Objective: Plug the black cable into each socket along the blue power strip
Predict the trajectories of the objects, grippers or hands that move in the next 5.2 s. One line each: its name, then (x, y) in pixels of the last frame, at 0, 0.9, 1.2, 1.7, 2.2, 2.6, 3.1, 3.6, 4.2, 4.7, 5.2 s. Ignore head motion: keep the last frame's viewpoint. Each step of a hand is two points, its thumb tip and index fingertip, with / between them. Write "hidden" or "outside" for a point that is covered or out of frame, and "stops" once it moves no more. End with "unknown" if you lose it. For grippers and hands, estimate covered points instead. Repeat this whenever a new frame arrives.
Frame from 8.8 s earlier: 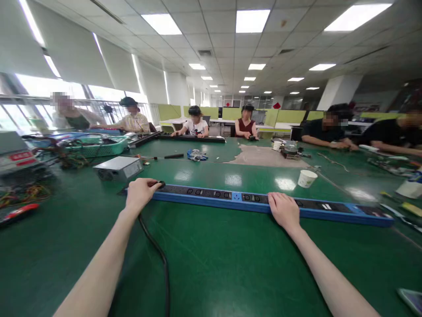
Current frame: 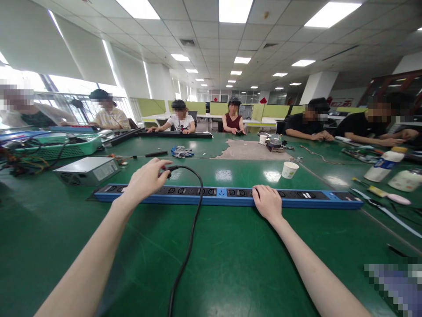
black power cable with plug: (195, 224) (198, 230) stops
left hand: (169, 171)/(171, 165) (183, 187)/(195, 183) (186, 188)/(196, 183) (192, 190)/(199, 182) (190, 188)/(198, 184) (189, 191)/(198, 185) (186, 191)/(196, 186) (186, 193)/(196, 187) (195, 188)/(193, 186) (197, 190)/(187, 201) (196, 186)/(187, 196)

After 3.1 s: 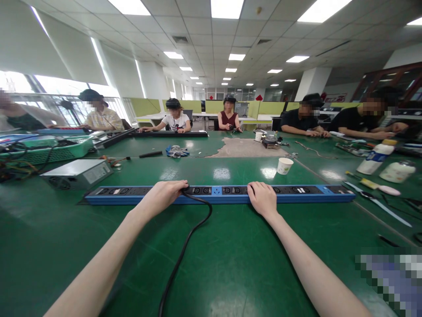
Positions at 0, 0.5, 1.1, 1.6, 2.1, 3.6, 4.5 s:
black power cable with plug: (193, 232) (191, 233) (192, 233) (192, 233) (194, 232) (204, 231) (205, 232)
left hand: (179, 191)/(189, 186) (178, 193)/(189, 186) (188, 187)/(185, 185) (190, 189)/(180, 201) (189, 185)/(180, 196) (219, 181)/(210, 192) (218, 182)/(210, 192)

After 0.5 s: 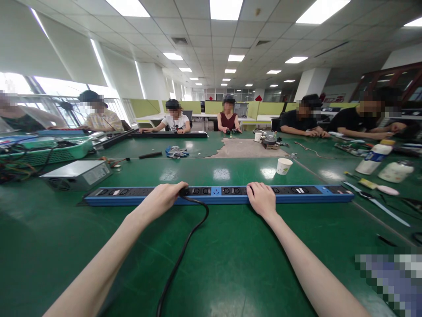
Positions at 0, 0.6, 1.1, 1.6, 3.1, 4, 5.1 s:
black power cable with plug: (191, 233) (192, 233) (192, 233) (194, 232) (204, 231) (205, 232) (210, 234)
left hand: (178, 193)/(189, 187) (188, 188)/(185, 186) (190, 190)/(180, 201) (189, 186)/(180, 196) (219, 181)/(210, 192) (217, 182)/(210, 192) (220, 186)/(214, 188)

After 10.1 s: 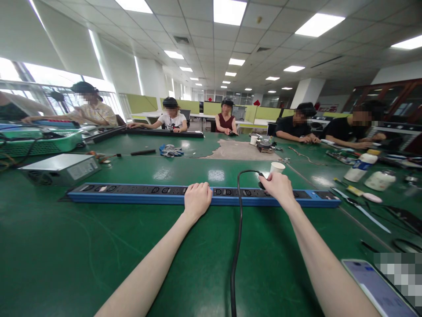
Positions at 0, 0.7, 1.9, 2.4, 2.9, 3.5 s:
black power cable with plug: (241, 222) (242, 225) (249, 219) (270, 232) (292, 246) (289, 251)
right hand: (261, 177)/(267, 183) (256, 181)/(263, 186) (275, 167)/(283, 172) unknown

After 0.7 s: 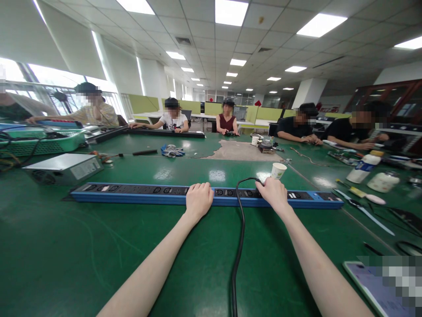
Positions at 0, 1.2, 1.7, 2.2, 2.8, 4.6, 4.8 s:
black power cable with plug: (243, 225) (251, 220) (271, 233) (294, 247) (290, 252) (331, 255) (328, 250)
right hand: (258, 182)/(265, 187) (277, 168)/(285, 172) unknown

